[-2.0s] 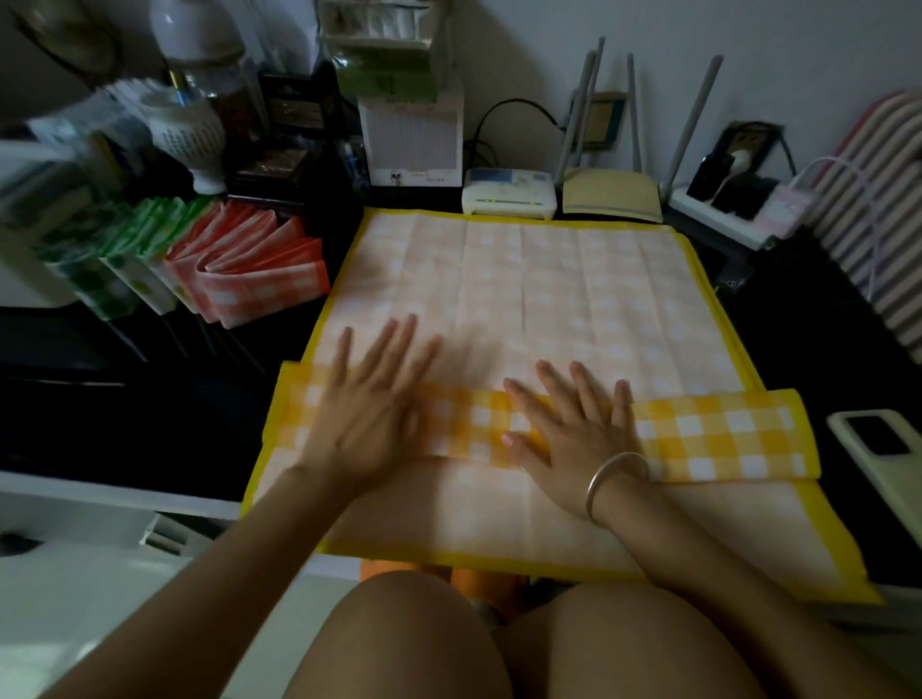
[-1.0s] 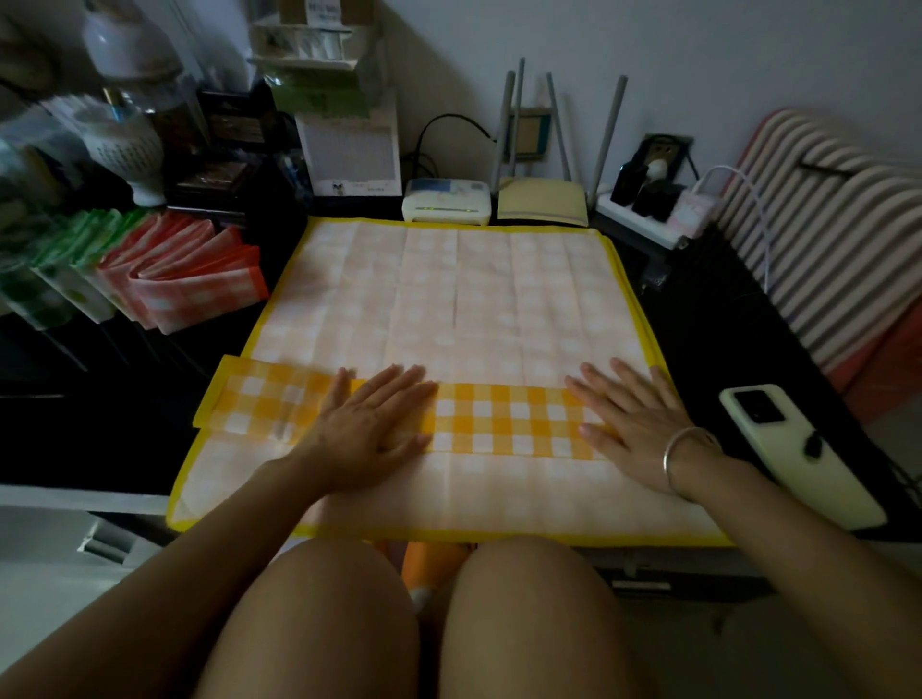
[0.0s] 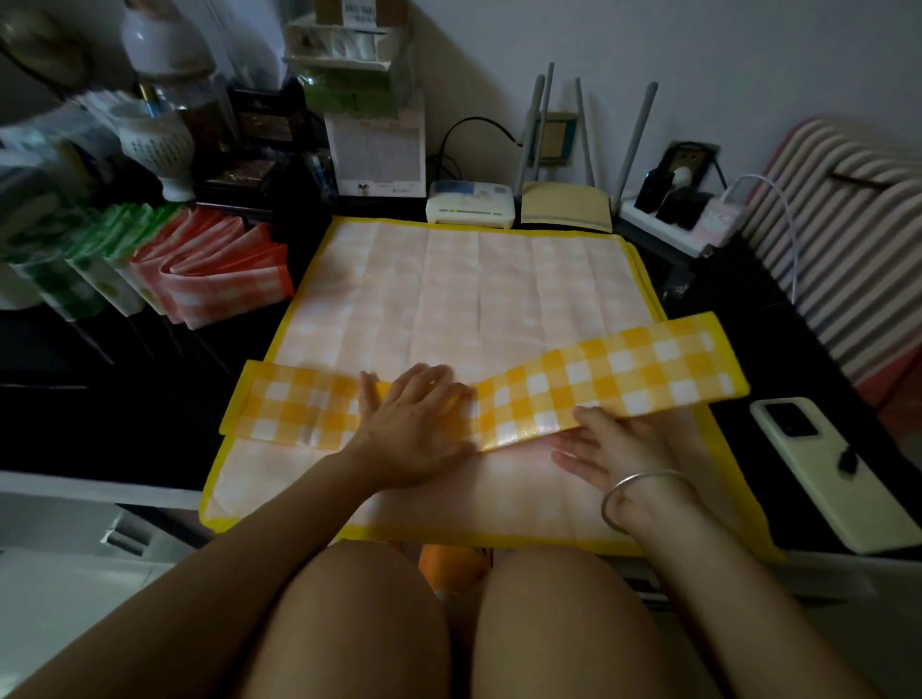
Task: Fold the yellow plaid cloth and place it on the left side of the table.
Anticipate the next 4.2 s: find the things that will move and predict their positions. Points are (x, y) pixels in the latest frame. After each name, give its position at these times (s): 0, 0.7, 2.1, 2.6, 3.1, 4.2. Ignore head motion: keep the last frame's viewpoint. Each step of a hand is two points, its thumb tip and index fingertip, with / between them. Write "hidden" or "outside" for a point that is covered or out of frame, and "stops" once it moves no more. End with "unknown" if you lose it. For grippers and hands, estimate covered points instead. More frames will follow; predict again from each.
yellow plaid cloth: (483, 412) (337, 377) (368, 404) (377, 409) (408, 401) (355, 408)
left hand: (476, 442)/(469, 381) (270, 442)/(270, 420) (352, 408)/(357, 370) (358, 411)/(360, 366) (393, 412)/(387, 352) (297, 382)/(308, 347)
right hand: (572, 411)/(570, 419) (382, 369)/(378, 358) (368, 405)/(370, 363) (477, 354)/(488, 347) (492, 367)/(498, 380) (364, 394)/(367, 375)

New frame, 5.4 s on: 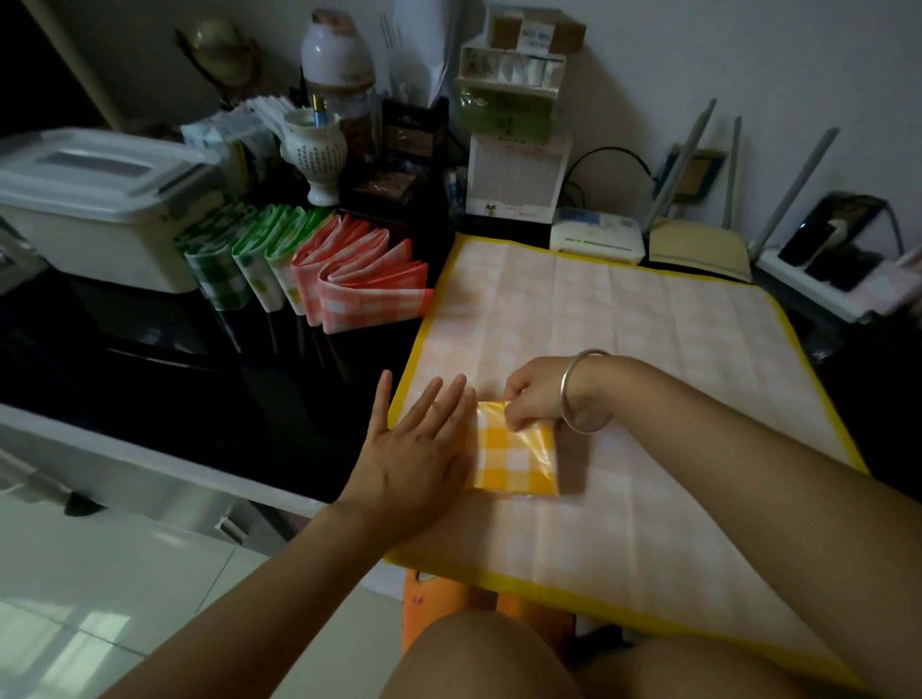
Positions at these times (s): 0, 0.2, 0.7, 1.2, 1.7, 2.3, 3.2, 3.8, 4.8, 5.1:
yellow plaid cloth: (501, 448) (467, 377) (404, 283) (390, 257) (366, 262) (358, 263) (396, 286) stops
yellow plaid cloth: (612, 425) (612, 425) (612, 425) (612, 425) (612, 425) (612, 425) (612, 425) (612, 425) (681, 447) (648, 412)
left hand: (469, 451)/(466, 398) (398, 344)/(401, 312) (350, 297)/(345, 287) (352, 286)/(355, 262) (326, 270)/(334, 229) (325, 309)/(343, 265) (499, 586)/(514, 473) (501, 579)/(514, 483) (541, 430)/(525, 452) (538, 361)/(528, 346)
right hand: (506, 424)/(512, 421) (492, 369)/(493, 366) (431, 265)/(443, 281) (369, 263)/(398, 259) (343, 290)/(381, 255) (374, 303)/(367, 265) (548, 467)/(550, 459) (701, 609)/(659, 601) (745, 487)/(763, 510) (715, 390)/(713, 398)

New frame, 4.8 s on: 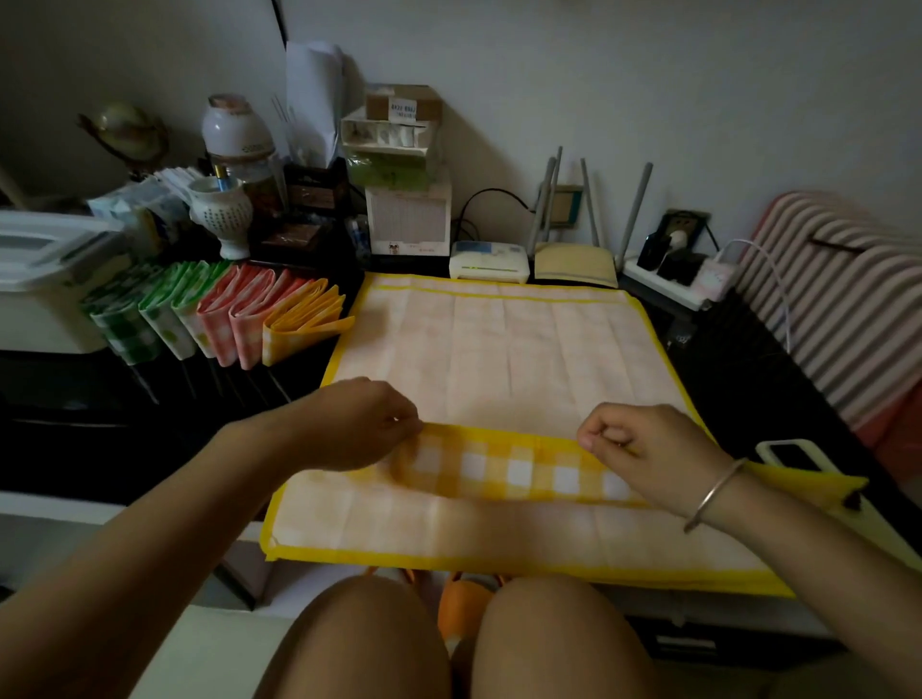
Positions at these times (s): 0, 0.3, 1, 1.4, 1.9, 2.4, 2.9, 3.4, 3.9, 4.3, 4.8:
yellow plaid cloth: (511, 411) (508, 413) (508, 419) (505, 415) (500, 411) (495, 412) (491, 429) (492, 434) (508, 424) (509, 449) (512, 457)
left hand: (420, 420)/(412, 442) (423, 368)/(416, 357) (451, 435)/(452, 390) (453, 434)/(455, 387) (454, 435)/(454, 388) (489, 454)/(512, 413) (517, 482)/(533, 416) (515, 484)/(532, 417) (527, 482)/(545, 413) (453, 439)/(463, 439) (427, 510)/(424, 505)
right hand: (579, 439)/(584, 451) (563, 371)/(563, 378) (542, 370)/(543, 377) (511, 388)/(517, 362) (585, 437)/(589, 391) (585, 450)/(587, 403) (565, 380)/(557, 351) (518, 341)/(506, 305) (564, 328)/(553, 310) (573, 486)/(557, 464) (564, 518)/(550, 507)

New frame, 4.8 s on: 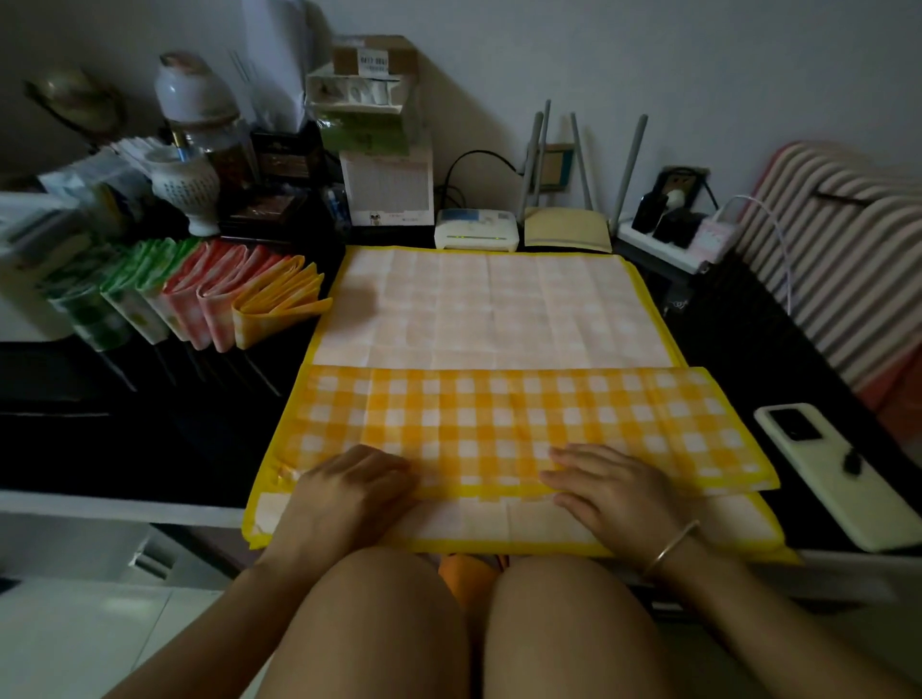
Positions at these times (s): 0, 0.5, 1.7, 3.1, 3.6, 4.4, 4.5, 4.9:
left hand: (413, 492)/(411, 486) (457, 444)/(429, 412) (410, 411)/(353, 368) (424, 477)/(431, 469) (452, 401)/(447, 413) (448, 405)/(433, 404) (447, 406)/(430, 407) (443, 406)/(423, 411)
right hand: (555, 494)/(542, 483) (546, 490)/(540, 494) (600, 414)/(600, 367) (574, 477)/(557, 455) (577, 410)/(568, 411) (566, 418)/(571, 417) (569, 416)/(572, 419) (546, 419)/(517, 393)

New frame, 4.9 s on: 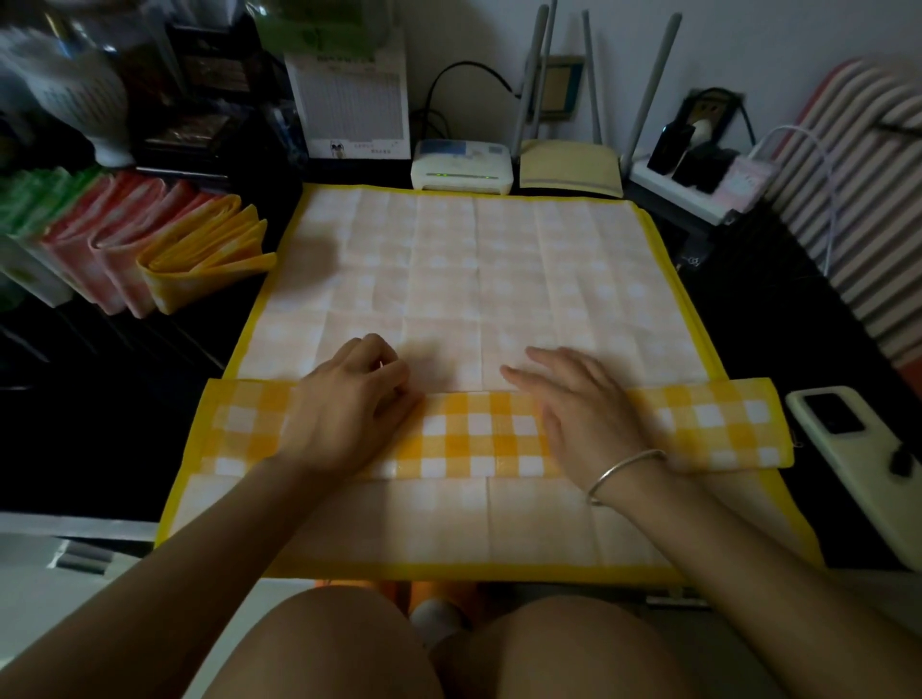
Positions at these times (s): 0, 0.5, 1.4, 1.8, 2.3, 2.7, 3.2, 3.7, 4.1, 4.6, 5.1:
yellow plaid cloth: (488, 434) (487, 429) (485, 433) (482, 429) (490, 431) (489, 430) (496, 430) (446, 335) (319, 375) (312, 418) (317, 426)
left hand: (413, 389)/(390, 393) (477, 418)/(473, 368) (315, 374)/(326, 340) (470, 445)/(473, 381) (477, 441)/(478, 376) (484, 448)/(487, 381) (487, 456)/(485, 383) (471, 436)/(458, 360) (260, 374)/(263, 394) (119, 382)/(184, 421) (202, 423)/(189, 411)
right hand: (538, 406)/(504, 372) (499, 419)/(485, 365) (490, 418)/(485, 358) (492, 418)/(486, 359) (640, 424)/(621, 363) (694, 442)/(684, 439) (639, 435)/(627, 446) (444, 355)/(476, 349) (333, 385)/(336, 349) (313, 442)/(311, 407) (345, 401)/(344, 345)

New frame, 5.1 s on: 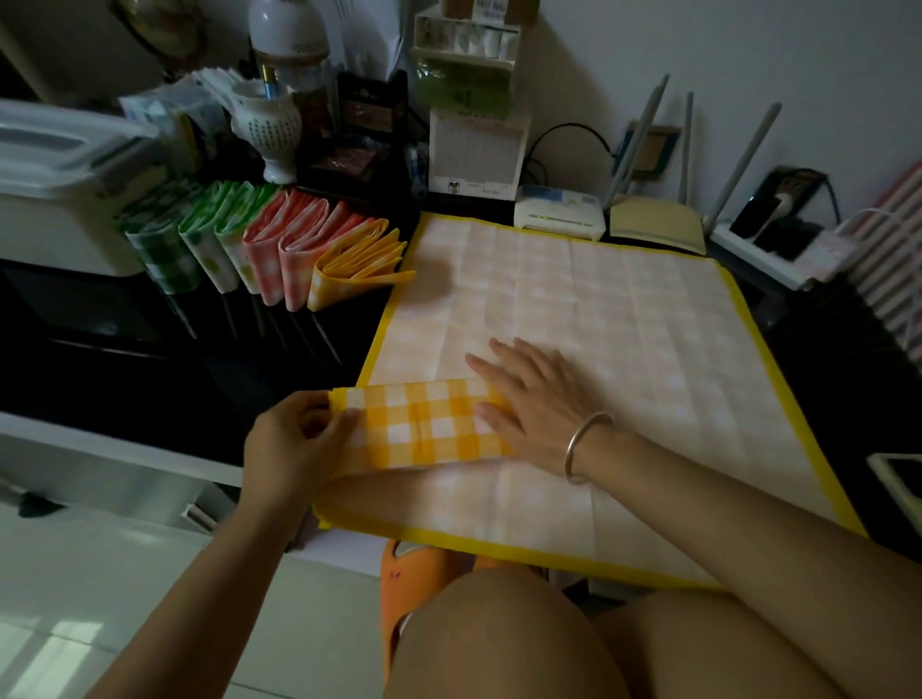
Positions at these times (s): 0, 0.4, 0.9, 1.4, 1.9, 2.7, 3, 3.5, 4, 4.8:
yellow plaid cloth: (356, 265) (356, 265) (356, 265) (356, 265) (356, 265) (356, 265) (356, 265) (356, 265) (356, 265) (328, 224)
yellow plaid cloth: (444, 422) (441, 424) (451, 429) (461, 426) (464, 425) (377, 428) (387, 437) (400, 439) (409, 335) (372, 251)
left hand: (351, 405)/(338, 394) (414, 407)/(407, 356) (445, 429)/(427, 385) (444, 428)/(426, 380) (459, 445)/(448, 385) (301, 351)/(310, 326) (357, 416)/(348, 360) (363, 423)/(357, 365) (312, 307)/(338, 290) (304, 266)/(334, 251)
right hand: (480, 403)/(469, 356) (477, 411)/(462, 361) (473, 413)/(466, 359) (560, 384)/(580, 398) (558, 381)/(569, 407) (379, 424)/(387, 411) (386, 418)/(384, 417) (400, 421)/(420, 412) (419, 336)/(426, 337) (365, 259)/(402, 239)

